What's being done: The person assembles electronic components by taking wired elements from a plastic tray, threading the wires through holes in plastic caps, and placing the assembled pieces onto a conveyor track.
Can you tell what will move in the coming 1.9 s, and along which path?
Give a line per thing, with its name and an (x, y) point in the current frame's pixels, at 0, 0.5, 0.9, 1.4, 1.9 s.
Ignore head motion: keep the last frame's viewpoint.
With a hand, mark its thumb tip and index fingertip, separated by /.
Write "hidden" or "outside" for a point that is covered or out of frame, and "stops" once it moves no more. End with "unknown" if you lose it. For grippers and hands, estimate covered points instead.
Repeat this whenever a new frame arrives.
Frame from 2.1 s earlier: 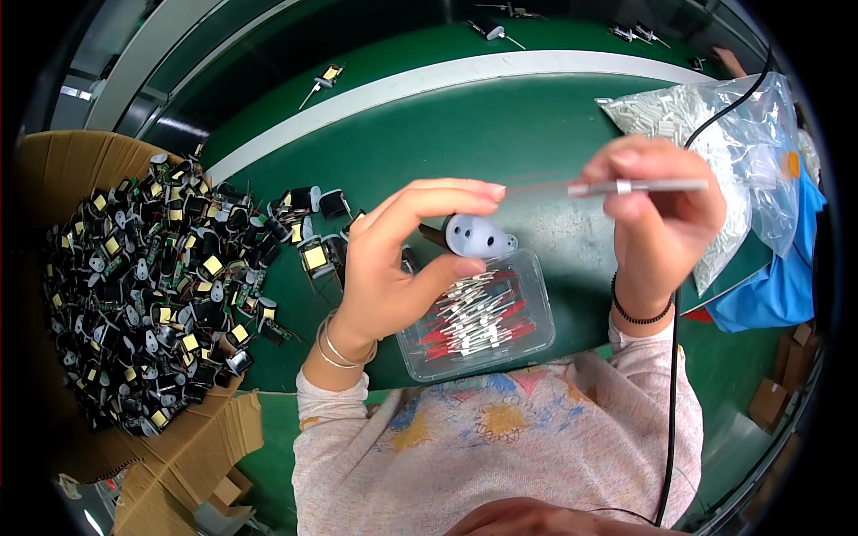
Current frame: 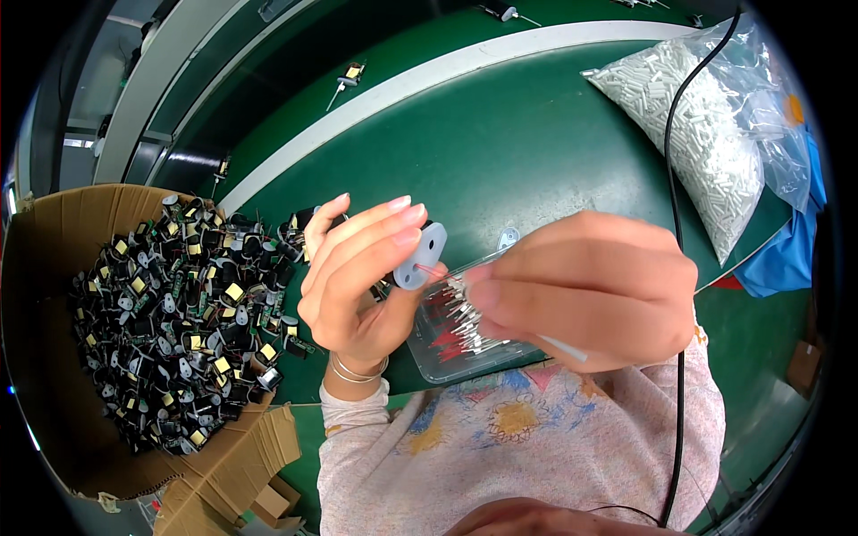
white-sleeved element with red wires: (491, 307) (482, 299) (462, 306) (453, 258) hidden
left hand: (448, 252)/(411, 231) (452, 258)/(411, 232) (446, 266)/(396, 236) (470, 286)/(410, 251) (438, 265)/(411, 251)
right hand: (496, 303)/(495, 285) (500, 308)/(496, 288) (507, 347)/(485, 307) (487, 251)/(475, 243) (494, 240)/(473, 238)

